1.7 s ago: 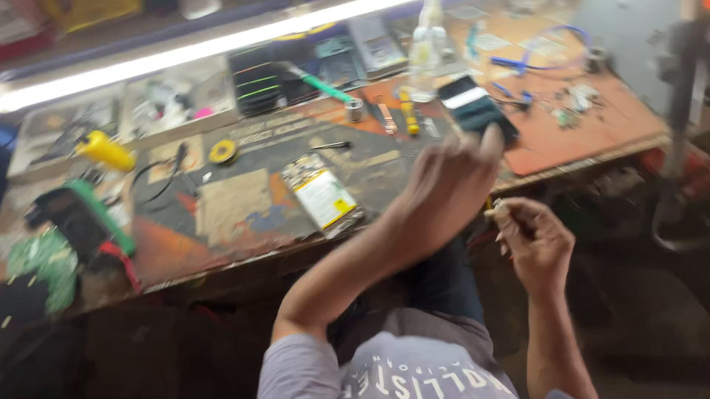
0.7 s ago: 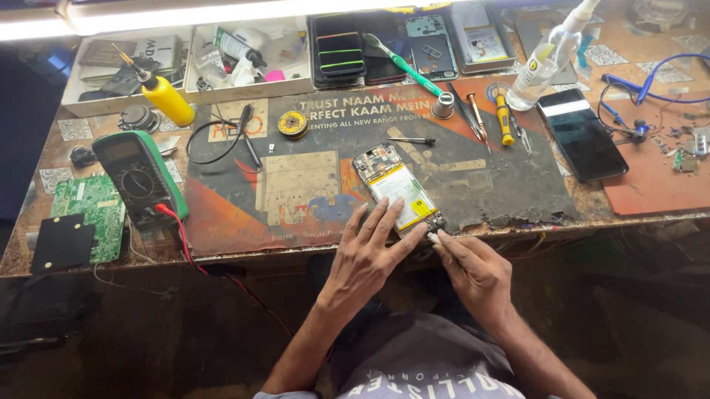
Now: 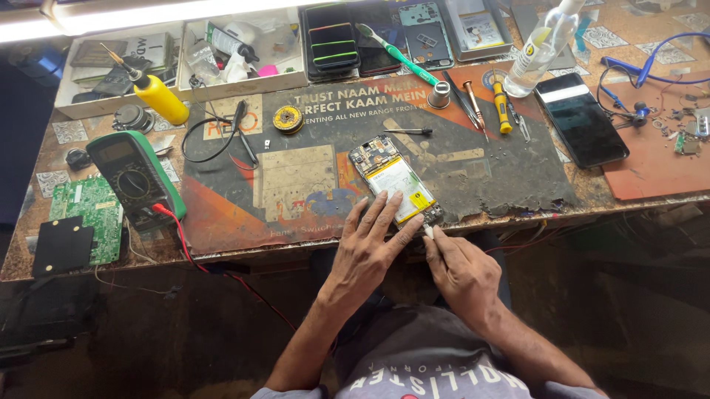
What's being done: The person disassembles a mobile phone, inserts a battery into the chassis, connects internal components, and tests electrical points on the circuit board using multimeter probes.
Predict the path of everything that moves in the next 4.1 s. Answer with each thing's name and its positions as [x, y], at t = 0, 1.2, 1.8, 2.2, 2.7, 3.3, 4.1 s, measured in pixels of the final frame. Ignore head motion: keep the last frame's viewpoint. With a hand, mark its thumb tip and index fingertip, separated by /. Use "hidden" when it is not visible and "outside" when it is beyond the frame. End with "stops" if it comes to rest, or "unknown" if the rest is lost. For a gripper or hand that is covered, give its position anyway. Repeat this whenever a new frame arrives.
red charging cable with white plug: [429, 232] [430, 231] [443, 250] stops
left hand: [394, 236]/[421, 214] [397, 236]/[422, 213] [423, 244]/[401, 198] [422, 239]/[395, 195] [423, 237]/[395, 193] [423, 237]/[396, 195] [422, 247]/[388, 207]
right hand: [428, 240]/[435, 226] [429, 237]/[436, 223] [428, 193]/[414, 158] [412, 188]/[396, 158] [401, 179]/[403, 173] [394, 192]/[390, 164] [459, 189]/[449, 169]

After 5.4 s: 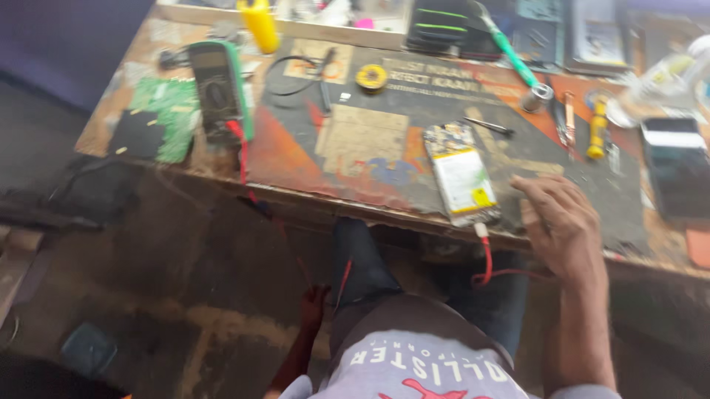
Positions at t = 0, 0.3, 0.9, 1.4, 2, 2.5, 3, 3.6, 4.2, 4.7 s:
red multimeter probe: [346, 275] [350, 274] [357, 322] [431, 342] [445, 321] [489, 290] [481, 239] [527, 164] [443, 124] [471, 93]
black multimeter probe: hidden hidden hidden [416, 342] [436, 352] [476, 302] [456, 248] [407, 128] [442, 129] [474, 130]
left hand: [328, 275]/[334, 277] [299, 281]/[310, 284] [278, 274]/[311, 284] [274, 329]/[307, 299] [418, 304]/[413, 267] [476, 268]/[493, 248] [467, 240]/[484, 202] [420, 132]/[429, 120] [433, 175]/[432, 147] [204, 90]/[193, 73]
right hand: [527, 200]/[521, 181] [540, 202]/[534, 183] [355, 347]/[341, 331] [453, 340]/[438, 321] [440, 331]/[429, 317] [483, 290]/[472, 276] [481, 238]/[480, 219] [532, 165]/[538, 155] [445, 159]/[434, 138] [452, 121]/[453, 106]

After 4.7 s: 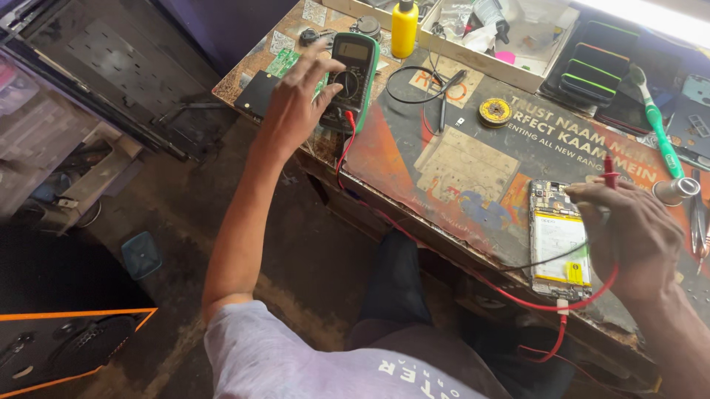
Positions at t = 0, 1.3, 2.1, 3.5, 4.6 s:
red multimeter probe: [610, 183] [602, 197] [594, 201] [595, 198] [584, 202]
black multimeter probe: [599, 222] [591, 233] [583, 232] [583, 227] [573, 230]
left hand: [339, 88]/[336, 70] [350, 97]/[341, 85] [341, 78]/[333, 96] [349, 85]/[334, 98] [355, 92]/[338, 93]
right hand: [576, 203]/[585, 189] [571, 214]/[579, 204] [564, 221]/[571, 214] [567, 225]/[571, 203] [556, 224]/[562, 207]

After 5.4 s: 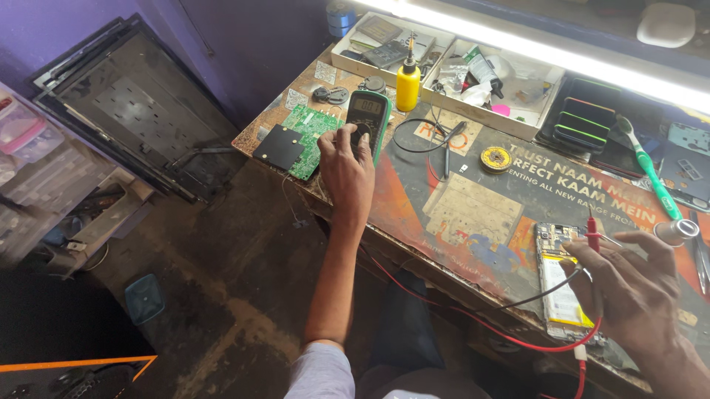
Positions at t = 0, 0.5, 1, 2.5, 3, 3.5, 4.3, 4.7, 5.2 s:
red multimeter probe: [593, 238] [595, 232] [605, 243] [636, 279] [627, 275] [626, 276] [638, 277] [638, 275] [635, 268]
black multimeter probe: [585, 263] [578, 263] hidden [535, 204] [533, 210] [537, 222] [539, 226] stops
left hand: [367, 136]/[352, 125] [365, 138]/[356, 124] [390, 145]/[366, 123] [553, 222]/[552, 221] [551, 226]/[550, 225] [553, 236]/[554, 233] [553, 239]/[553, 234] stops
right hand: [567, 260]/[572, 248] [568, 257]/[577, 244] [567, 264]/[581, 251] [602, 264]/[593, 251] [594, 266]/[584, 256] [592, 267]/[585, 258] [598, 266]/[594, 255] [598, 267]/[598, 265] [594, 266]/[593, 266]

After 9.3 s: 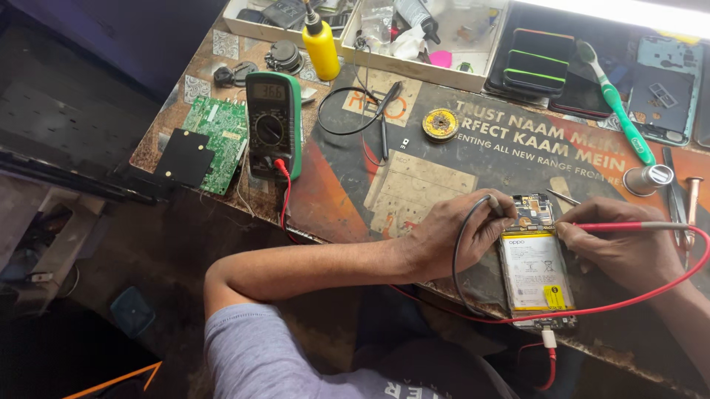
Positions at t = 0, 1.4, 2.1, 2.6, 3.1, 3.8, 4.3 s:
red multimeter probe: [610, 226] [607, 222] [634, 229] [593, 266] [589, 268] [594, 272] [598, 258]
right hand: [560, 230]/[560, 230] [560, 223]/[559, 225] [585, 219]/[575, 199] [565, 256]/[546, 221] [568, 259]/[547, 223] [569, 258]/[553, 224] [559, 242]/[561, 208]

